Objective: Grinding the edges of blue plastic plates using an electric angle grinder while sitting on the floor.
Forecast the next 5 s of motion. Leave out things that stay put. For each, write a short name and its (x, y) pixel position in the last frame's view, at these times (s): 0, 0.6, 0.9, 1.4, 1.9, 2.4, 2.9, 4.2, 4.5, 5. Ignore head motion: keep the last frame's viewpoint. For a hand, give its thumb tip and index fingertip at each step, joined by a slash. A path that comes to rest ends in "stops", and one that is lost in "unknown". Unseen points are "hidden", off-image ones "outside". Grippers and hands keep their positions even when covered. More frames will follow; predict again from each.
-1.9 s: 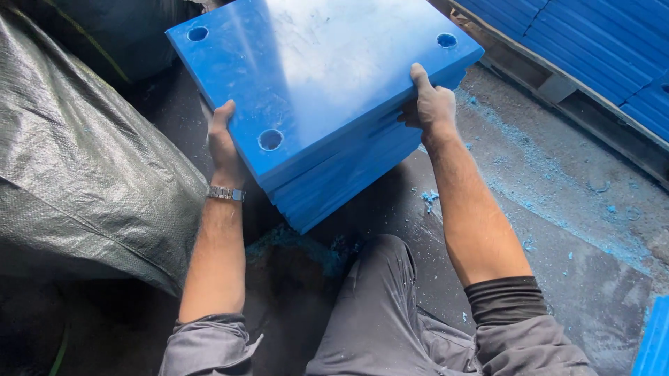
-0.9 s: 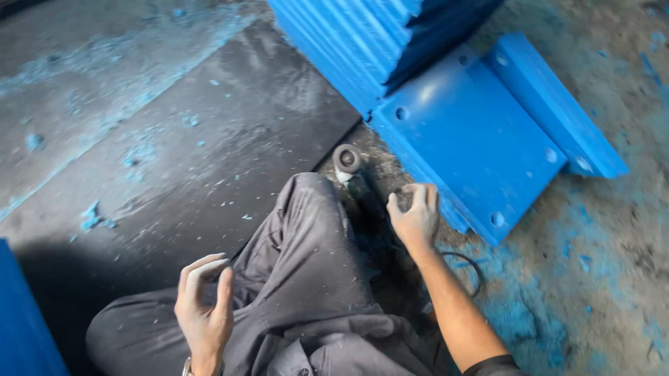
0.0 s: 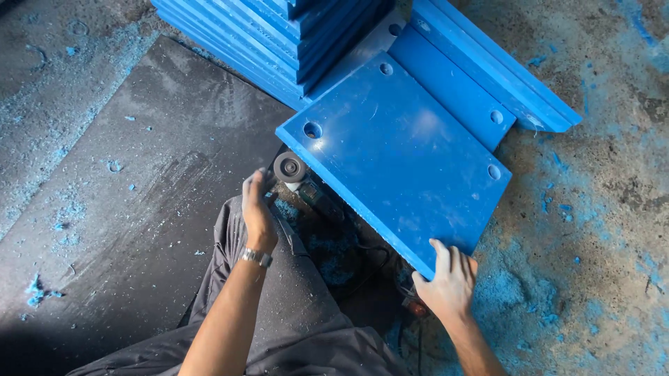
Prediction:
blue plastic plate with corner holes: (400, 159) (413, 186) (417, 228) outside (13, 325) (25, 288) (36, 271) (25, 292) (34, 288) (31, 286)
electric angle grinder: (311, 192) (311, 192) (311, 192) (311, 192) (311, 192) (309, 191) (307, 191) (232, 175) (228, 174) (227, 181)
left hand: (263, 175)/(272, 171) (288, 37)/(323, 46) (187, 107)/(213, 108) outside outside (88, 264)/(45, 272) (85, 266)/(45, 275) (91, 271)/(54, 273) stops
right hand: (420, 269)/(433, 239) (507, 290)/(520, 248) (563, 275)/(569, 234) (264, 228)/(236, 198) (145, 212)/(116, 202) (173, 222)/(153, 193) (306, 217)/(324, 191) (214, 203)/(223, 172) (207, 201)/(217, 169) (206, 209)/(217, 176)

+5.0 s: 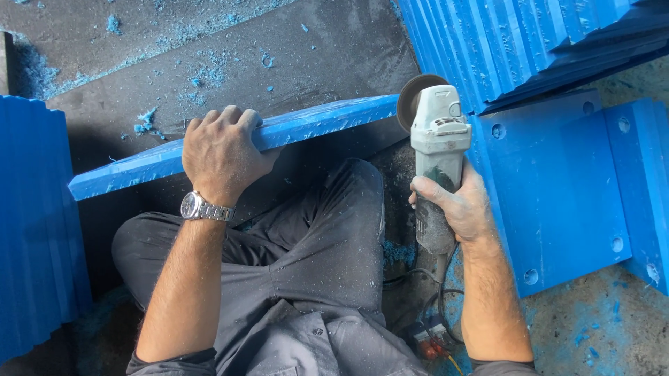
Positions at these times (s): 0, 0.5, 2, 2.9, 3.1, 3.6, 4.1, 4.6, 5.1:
blue plastic plate with corner holes: (258, 135) (258, 136) (245, 142) (236, 147) (233, 146) (232, 147) (233, 146) (240, 144) (227, 146)
electric angle grinder: (439, 167) (414, 169) (371, 177) (311, 193) (350, 182) (301, 198) (203, 226) (238, 218) (257, 214)
left hand: (278, 144)/(251, 126) (277, 145)/(251, 124) (198, 170)/(161, 158) (149, 180)/(83, 165) (158, 183)/(104, 168) (158, 183)/(106, 171) (150, 181)/(107, 171) (156, 182)/(110, 171) (158, 178)/(109, 167)
right hand: (419, 181)/(430, 155) (395, 185)/(410, 155) (350, 191)/(362, 170) (290, 220)/(302, 192) (324, 204)/(332, 185) (277, 226)/(291, 199) (187, 260)/(202, 220) (214, 250)/(230, 215) (232, 243)/(247, 212)

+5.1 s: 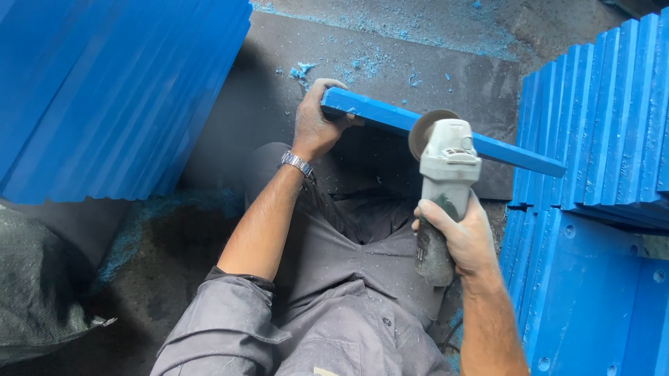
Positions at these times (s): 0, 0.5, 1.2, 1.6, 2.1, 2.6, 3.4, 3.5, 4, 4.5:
blue plastic plate with corner holes: (439, 133) (448, 134) (445, 137) (447, 138) (451, 147) (443, 146) (437, 144) stops
electric angle grinder: (444, 195) (419, 182) (395, 169) (416, 188) (358, 189) (470, 229) (407, 192) (405, 190) (413, 186) (400, 183)
left hand: (359, 120)/(341, 89) (355, 121)/(339, 91) (356, 123)/(339, 94) (357, 126)/(339, 94) (353, 126)/(344, 103) (360, 135)/(346, 104) (348, 138)/(342, 111) stops
right hand: (421, 204)/(431, 189) (392, 193)/(405, 174) (370, 187)/(384, 165) (393, 201)/(405, 184) (348, 204)/(352, 181) (466, 235)/(455, 218) (405, 203)/(397, 184) (402, 199)/(395, 181) (408, 191)/(401, 176) (394, 192)/(391, 173)

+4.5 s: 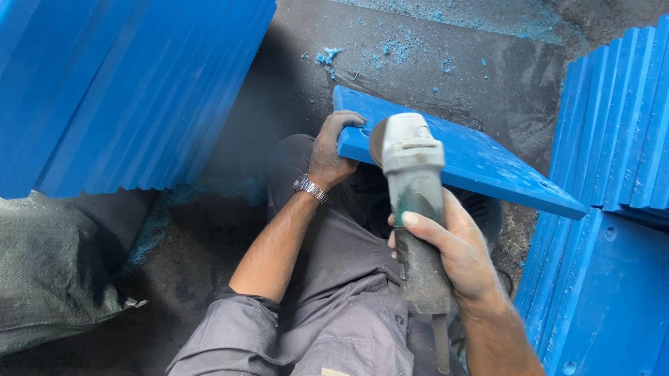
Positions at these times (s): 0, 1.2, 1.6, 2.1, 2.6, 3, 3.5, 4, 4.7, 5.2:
blue plastic plate with corner holes: (456, 157) (455, 168) (439, 148) (546, 135) (511, 117) (519, 143) (502, 150) (504, 155) (509, 160) (511, 161)
electric angle grinder: (416, 204) (575, 307) (598, 351) (587, 345) (568, 339) (594, 352) (660, 313) (658, 293) (659, 294) (650, 298)
left hand: (368, 149)/(359, 120) (363, 142)/(357, 123) (363, 131)/(357, 104) (523, 82)/(520, 43) (629, 146)/outside (583, 166)/(624, 147) (435, 146)/(425, 108) (432, 151)/(422, 115) (433, 153)/(423, 121) (435, 153)/(423, 122)
right hand: (408, 215)/(406, 191) (575, 317)/(560, 290) (595, 361)/(590, 331) (584, 357)/(578, 323) (569, 351)/(555, 321) (591, 365)/(583, 325) (654, 321)/(637, 287) (652, 296)/(645, 268) (649, 296)/(644, 271) (635, 297)/(630, 272)

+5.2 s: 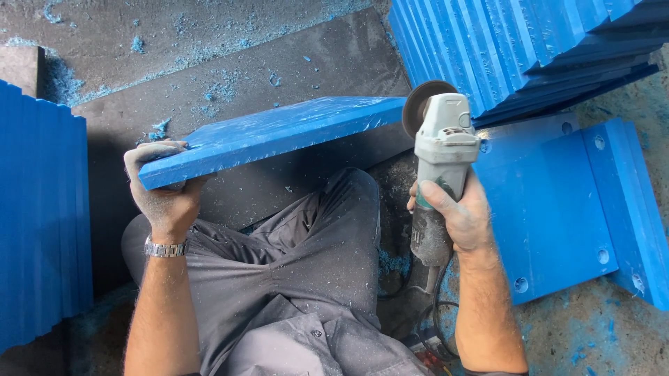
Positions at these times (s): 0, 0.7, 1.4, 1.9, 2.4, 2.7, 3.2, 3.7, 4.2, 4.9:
blue plastic plate with corner holes: (287, 131) (277, 135) (268, 138) (264, 139) (266, 138) (277, 138) (273, 139) (276, 139) (272, 142) (265, 144)
electric angle grinder: (441, 176) (376, 190) (318, 207) (320, 207) (328, 211) (276, 225) (271, 226) (263, 225) (264, 228) (237, 241)
left hand: (217, 167)/(168, 153) (219, 172)/(165, 152) (215, 172)/(164, 155) (208, 173)/(165, 155) (207, 176)/(166, 155) (212, 175)/(171, 154) stops
right hand: (422, 186)/(426, 162) (356, 210)/(370, 176) (302, 233)/(318, 191) (296, 231)/(311, 193) (304, 231)/(315, 202) (261, 254)/(275, 210) (255, 255)/(268, 211) (242, 254)/(258, 211) (244, 258)/(256, 217) (226, 273)/(237, 224)

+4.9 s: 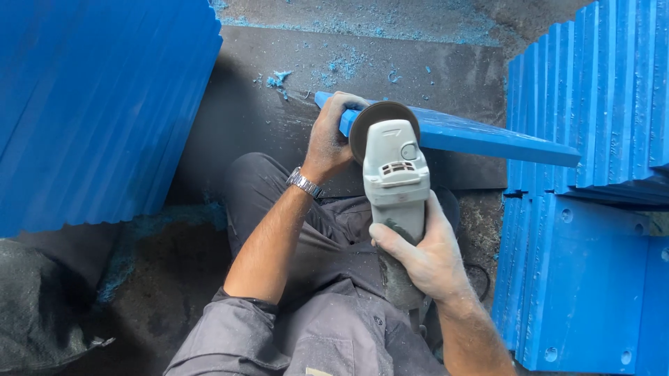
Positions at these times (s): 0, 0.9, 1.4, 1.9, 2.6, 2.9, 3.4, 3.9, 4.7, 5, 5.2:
blue plastic plate with corner holes: (447, 134) (441, 136) (447, 146) (449, 113) (432, 118) (437, 123) (459, 141) (452, 143) stops
electric angle grinder: (397, 207) (393, 242) (586, 267) (557, 296) (543, 309) (554, 312) (592, 256) (593, 236) (501, 208) (582, 232) (592, 239)
left hand: (375, 134)/(363, 106) (373, 157)/(356, 123) (359, 145)/(361, 125) (377, 113)/(368, 85) (546, 132)/(555, 120) (518, 140)/(529, 125) (380, 133)/(373, 107) (367, 131)/(361, 108) (372, 131)/(361, 108) (371, 132)/(362, 109) (371, 132)/(361, 102)
right hand: (381, 230)/(397, 192) (384, 266)/(385, 222) (598, 267)/(569, 250) (567, 293)/(547, 279) (551, 309)/(537, 285) (551, 317)/(541, 289) (586, 256)/(577, 240) (589, 232)/(585, 218) (484, 217)/(497, 198) (578, 227)/(568, 217) (589, 231)/(581, 221)

